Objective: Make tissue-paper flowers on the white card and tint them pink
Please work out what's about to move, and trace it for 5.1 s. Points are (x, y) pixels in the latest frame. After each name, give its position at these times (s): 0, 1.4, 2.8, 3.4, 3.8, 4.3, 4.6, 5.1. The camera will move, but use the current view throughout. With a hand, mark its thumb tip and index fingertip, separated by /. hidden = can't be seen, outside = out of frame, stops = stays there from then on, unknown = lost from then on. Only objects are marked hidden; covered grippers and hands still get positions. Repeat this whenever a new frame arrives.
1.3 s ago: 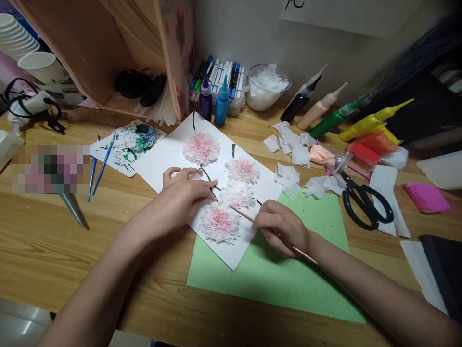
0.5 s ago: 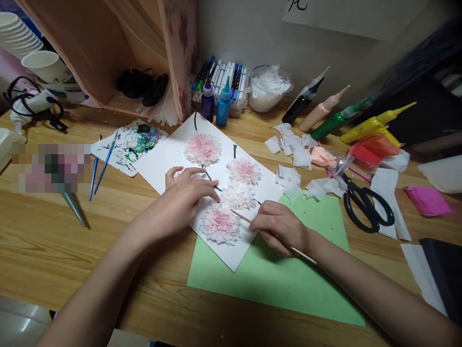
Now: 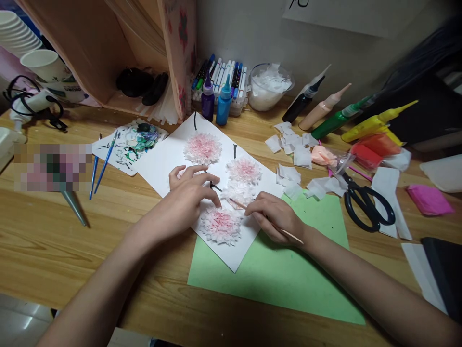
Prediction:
pointed wooden craft stick: (266, 221) (264, 226) (322, 182) (356, 178) (305, 217) (297, 221) (284, 242) (280, 229)
small white tissue square: hidden hidden hidden (330, 168) (260, 206) (253, 210) (245, 212) (242, 206)
left hand: (189, 200)/(218, 209) (196, 196)/(216, 205) (182, 170)/(199, 165) (161, 157)/(172, 157) (254, 209)/(256, 199) (245, 209)/(243, 211) (242, 204)/(241, 206) (218, 179)/(224, 182)
right hand: (255, 212)/(245, 216) (254, 217)/(248, 229) (304, 176)/(311, 173) (338, 169)/(346, 170) (272, 217)/(285, 209) (285, 211)/(276, 215) (287, 239)/(266, 246) (278, 217)/(271, 234)

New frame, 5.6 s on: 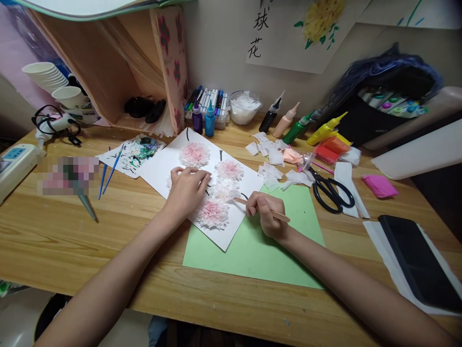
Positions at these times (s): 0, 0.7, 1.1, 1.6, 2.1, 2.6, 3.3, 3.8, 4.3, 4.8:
pointed wooden craft stick: (262, 209) (250, 180) (253, 201) (249, 193) (263, 196) (251, 180) (246, 190) (282, 189) (283, 184) (277, 189)
small white tissue square: hidden hidden hidden hidden hidden hidden hidden hidden (269, 174) (251, 190)
right hand: (258, 197)/(254, 216) (242, 164)/(245, 190) (249, 189)/(251, 213) (242, 178)/(246, 204) (257, 177)/(254, 206) (246, 162)/(249, 190) (239, 172)/(243, 199) (280, 172)/(269, 196) (275, 183)/(276, 183) (263, 188)/(268, 189)

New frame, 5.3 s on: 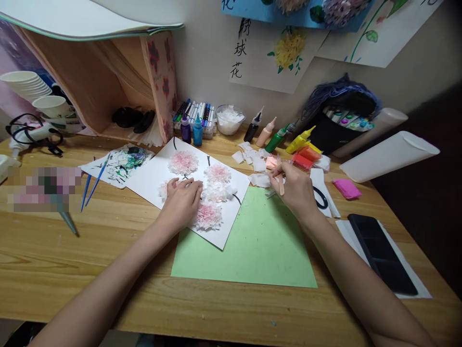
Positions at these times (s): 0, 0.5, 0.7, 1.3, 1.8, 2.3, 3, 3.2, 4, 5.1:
pointed wooden craft stick: (279, 179) (258, 197) (251, 200) (260, 214) (250, 214) (248, 196) (254, 216) (247, 213) (253, 203) (249, 206)
small white tissue square: (268, 179) (240, 199) (229, 206) (228, 203) (224, 200) (223, 199) hidden hidden hidden hidden
right hand: (272, 177)/(273, 178) (242, 202)/(252, 200) (235, 207)/(246, 206) (261, 204)/(254, 223) (246, 208)/(241, 221) (254, 176)/(247, 201) (254, 206)/(248, 225) (242, 203)/(240, 221) (251, 188)/(246, 212) (249, 195)/(246, 216)

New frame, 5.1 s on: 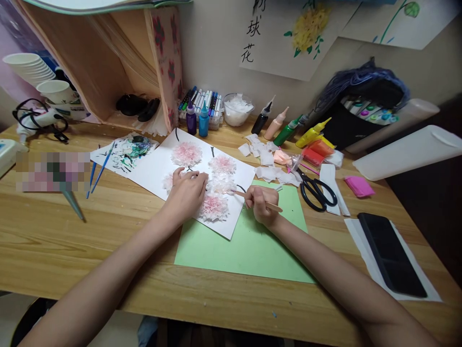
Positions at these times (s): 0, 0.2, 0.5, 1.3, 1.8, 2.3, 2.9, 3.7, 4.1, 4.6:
pointed wooden craft stick: (255, 200) (253, 199) (257, 197) (253, 206) (254, 192) (275, 176) (281, 177) (242, 188) (257, 207) (252, 203)
small white tissue square: hidden hidden hidden hidden hidden (261, 174) (263, 169) (228, 191) stops
right hand: (256, 188)/(251, 209) (248, 187)/(244, 207) (255, 182)/(251, 207) (250, 197)/(247, 215) (250, 178)/(246, 202) (259, 175)/(268, 170) (267, 171)/(276, 172) (233, 192)/(235, 191) (261, 202)/(249, 216) (252, 194)/(247, 211)

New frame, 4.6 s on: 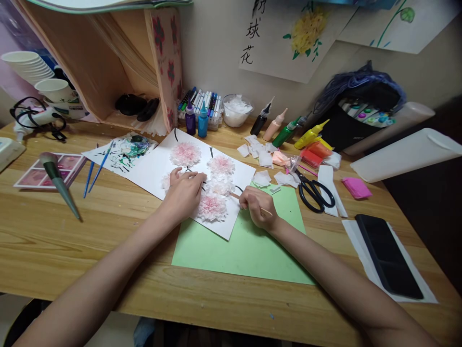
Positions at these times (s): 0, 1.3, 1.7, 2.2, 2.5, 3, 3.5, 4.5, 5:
pointed wooden craft stick: (250, 203) (254, 202) (259, 200) (271, 179) (288, 174) (268, 176) (274, 177) (233, 187) (221, 187)
small white tissue square: hidden hidden hidden (262, 177) (266, 175) (250, 174) (256, 175) (216, 190) (214, 189)
right hand: (250, 195)/(245, 211) (256, 190)/(249, 211) (265, 187)/(254, 208) (260, 178)/(265, 181) (271, 169)/(279, 172) (256, 176)/(260, 175) (263, 174)/(265, 175) (221, 190)/(226, 190) (225, 199)/(221, 204)

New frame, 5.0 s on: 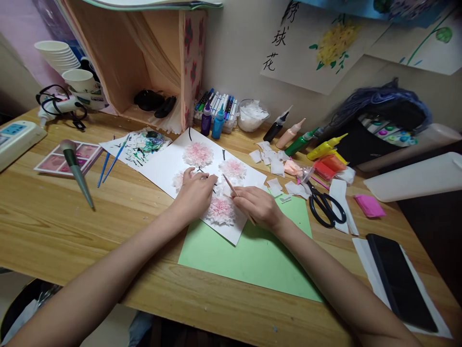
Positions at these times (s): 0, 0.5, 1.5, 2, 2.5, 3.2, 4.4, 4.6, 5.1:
pointed wooden craft stick: (233, 190) (263, 199) (254, 187) (251, 196) (262, 188) (246, 183) (293, 186) (285, 194) (285, 189)
small white tissue square: hidden hidden hidden hidden hidden (275, 187) (267, 192) stops
right hand: (236, 203)/(231, 208) (271, 191)/(252, 210) (254, 170)/(244, 197) (250, 183)/(243, 207) (261, 168)/(252, 200) (241, 166)/(240, 195) (277, 182)/(280, 185) (268, 196)/(276, 193) (273, 188)/(278, 190)

